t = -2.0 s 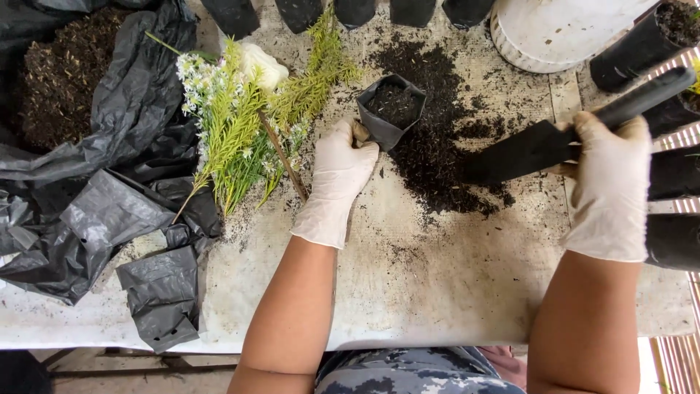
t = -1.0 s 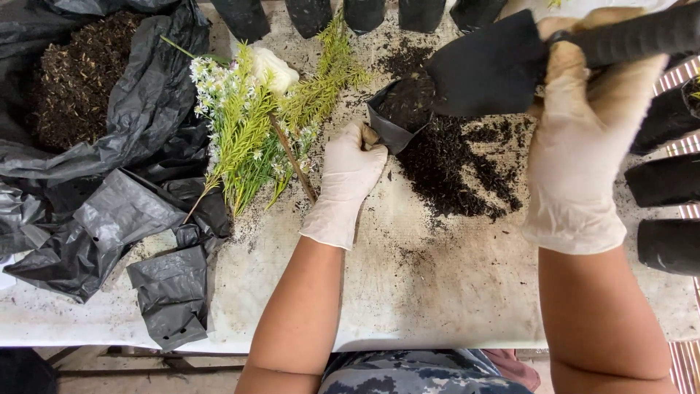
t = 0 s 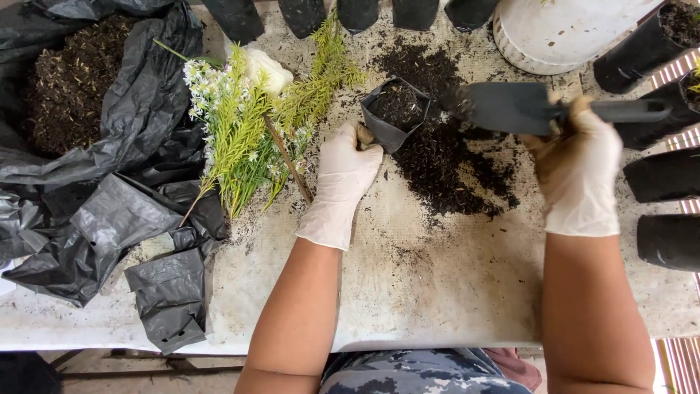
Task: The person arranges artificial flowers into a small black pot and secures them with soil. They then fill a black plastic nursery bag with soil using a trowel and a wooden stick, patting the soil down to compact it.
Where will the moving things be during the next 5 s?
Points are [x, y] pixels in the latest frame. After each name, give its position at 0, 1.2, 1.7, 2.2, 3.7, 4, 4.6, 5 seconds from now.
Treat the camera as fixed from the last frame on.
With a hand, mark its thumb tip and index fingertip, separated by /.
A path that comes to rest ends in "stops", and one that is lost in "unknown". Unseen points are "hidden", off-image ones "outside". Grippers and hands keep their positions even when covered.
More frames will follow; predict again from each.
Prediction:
black garden trowel: [547, 109] [408, 49] [545, 85] [526, 117] [527, 145] [560, 112] [566, 112] [517, 132]
open black plastic nursery bag: [395, 113] [380, 121] [393, 124] [392, 121] [383, 113] stops
left hand: [373, 149]/[366, 146] [352, 99]/[335, 112] [362, 113]/[394, 106] [427, 162]/[386, 84] [413, 144]/[359, 81] [414, 148]/[367, 81] stops
right hand: [579, 101]/[577, 93] [402, 44]/[415, 7] [539, 95]/[572, 81] [538, 111]/[550, 110] [545, 140]/[559, 136] [593, 105]/[601, 99] [584, 109]/[609, 96] [538, 129]/[540, 122]

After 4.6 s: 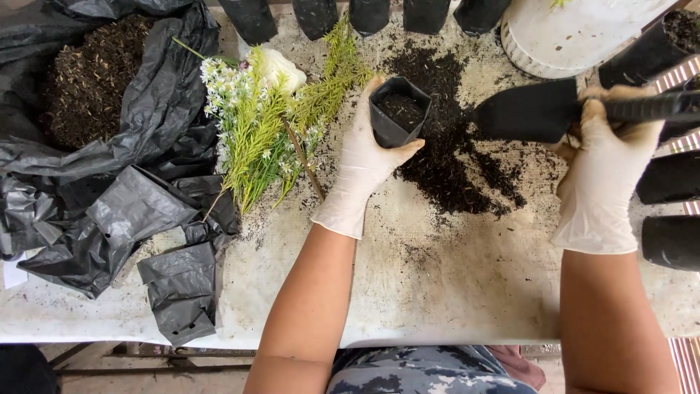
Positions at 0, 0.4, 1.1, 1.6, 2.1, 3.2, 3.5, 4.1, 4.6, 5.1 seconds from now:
black garden trowel: [573, 111] [524, 131] [521, 84] [488, 149] stops
open black plastic nursery bag: [398, 112] [398, 111] [399, 112] [393, 116] [391, 119] [394, 117] [392, 116] [394, 121] [391, 122] [387, 123]
thin wooden stick: [304, 162] [304, 162] [304, 162] [304, 162] [311, 171] [476, 77] [437, 86] [427, 80] [418, 94] [408, 95]
left hand: [423, 146]/[380, 79] [423, 145]/[380, 78] [423, 147]/[379, 78] [402, 159]/[365, 81] [282, 104]/[259, 72] [396, 138]/[397, 109] [389, 131]/[397, 128] [362, 127]/[376, 118] stops
right hand: [591, 107]/[616, 95] [544, 128]/[547, 122] [524, 100]/[512, 110] [468, 186]/[417, 186] [357, 238]/[330, 240] [508, 34]/[511, 9] [442, 74]/[436, 17] [424, 76]/[418, 31] [444, 79]/[430, 32] [416, 88]/[406, 45]

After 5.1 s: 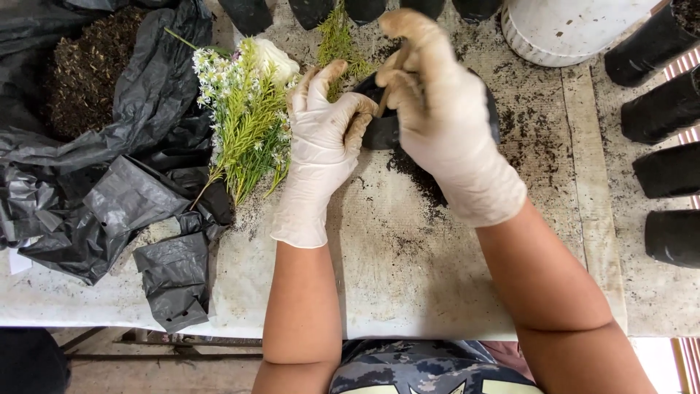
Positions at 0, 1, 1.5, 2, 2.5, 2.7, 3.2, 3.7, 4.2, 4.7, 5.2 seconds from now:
thin wooden stick: [392, 79] [420, 50] [404, 61] [412, 65] [404, 71] [386, 65] [423, 46] [415, 56] [420, 63] [410, 64] [436, 57]
left hand: [358, 118]/[370, 111] [373, 137]/[374, 125] [372, 148]/[376, 131] [358, 122]/[368, 115] [365, 113]/[376, 106] [364, 114]/[370, 109] [355, 105]/[361, 105] [348, 108]/[357, 99] [350, 104]/[361, 100] [347, 109]/[363, 98] [351, 122]/[369, 110]
right hand: [404, 73]/[389, 26] [429, 60]/outside [414, 64]/[399, 17] [421, 54]/outside [428, 59]/outside [394, 79]/[382, 13] [428, 52]/outside [420, 62]/outside [443, 42]/outside [428, 64]/outside [450, 34]/[461, 6]

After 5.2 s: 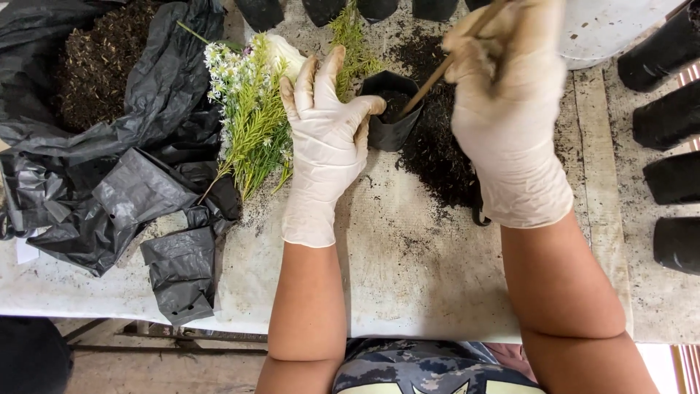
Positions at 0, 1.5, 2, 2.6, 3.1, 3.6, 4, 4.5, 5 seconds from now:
black garden trowel: hidden [602, 114] [577, 220] [555, 157] [531, 76] [435, 64] [422, 44] [437, 63] [607, 110]
thin wooden stick: [451, 58] [299, 181] stops
left hand: [361, 121]/[380, 110] [333, 96]/[373, 70] [335, 97]/[376, 67] [339, 98]/[383, 66] [340, 97]/[385, 64] [341, 98]/[387, 64] [338, 97]/[387, 65] [347, 91]/[391, 64] [346, 93]/[391, 66]
right hand: [466, 35]/[480, 7] [629, 121]/[640, 100] [604, 213]/[608, 204] [580, 162]/[584, 161] [562, 65]/[570, 67] [431, 71]/[439, 45] [418, 42]/[428, 11] [433, 67]/[434, 42] [627, 102]/[644, 100]

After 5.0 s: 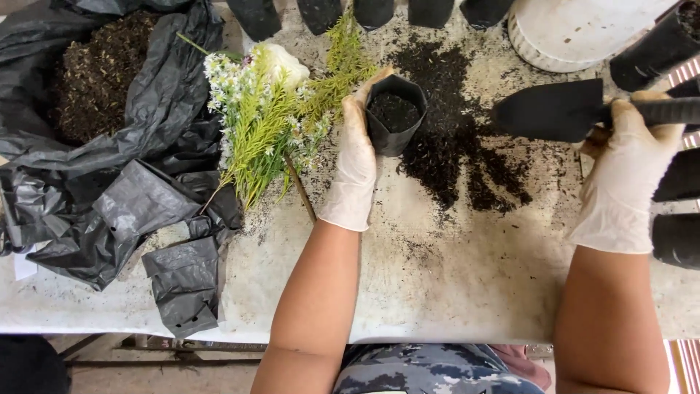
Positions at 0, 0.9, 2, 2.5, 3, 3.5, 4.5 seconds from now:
black garden trowel: [599, 112] [557, 99] [545, 66] [535, 106] [551, 73] [469, 28] [596, 39]
right hand: [619, 104]/[636, 102] [584, 97]/[590, 89] [541, 79]/[567, 78] [549, 107]/[564, 100] [577, 66]/[596, 71] outside [622, 15]/[633, 7]

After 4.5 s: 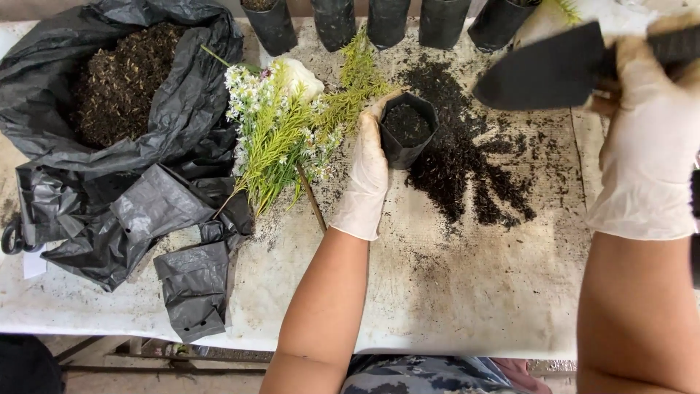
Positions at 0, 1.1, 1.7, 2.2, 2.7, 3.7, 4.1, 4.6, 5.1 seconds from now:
black garden trowel: [599, 63] [552, 84] [439, 48] [443, 66] [599, 88] [560, 131] [527, 76] [472, 76] [568, 83]
right hand: [624, 42]/[634, 35] [583, 64]/[591, 58] [426, 54]/[456, 4] [433, 63]/[458, 22] [639, 59]/[648, 58] [593, 123]/[590, 109] [547, 46]/[573, 36] [474, 62]/[496, 34] [581, 82]/[641, 58]

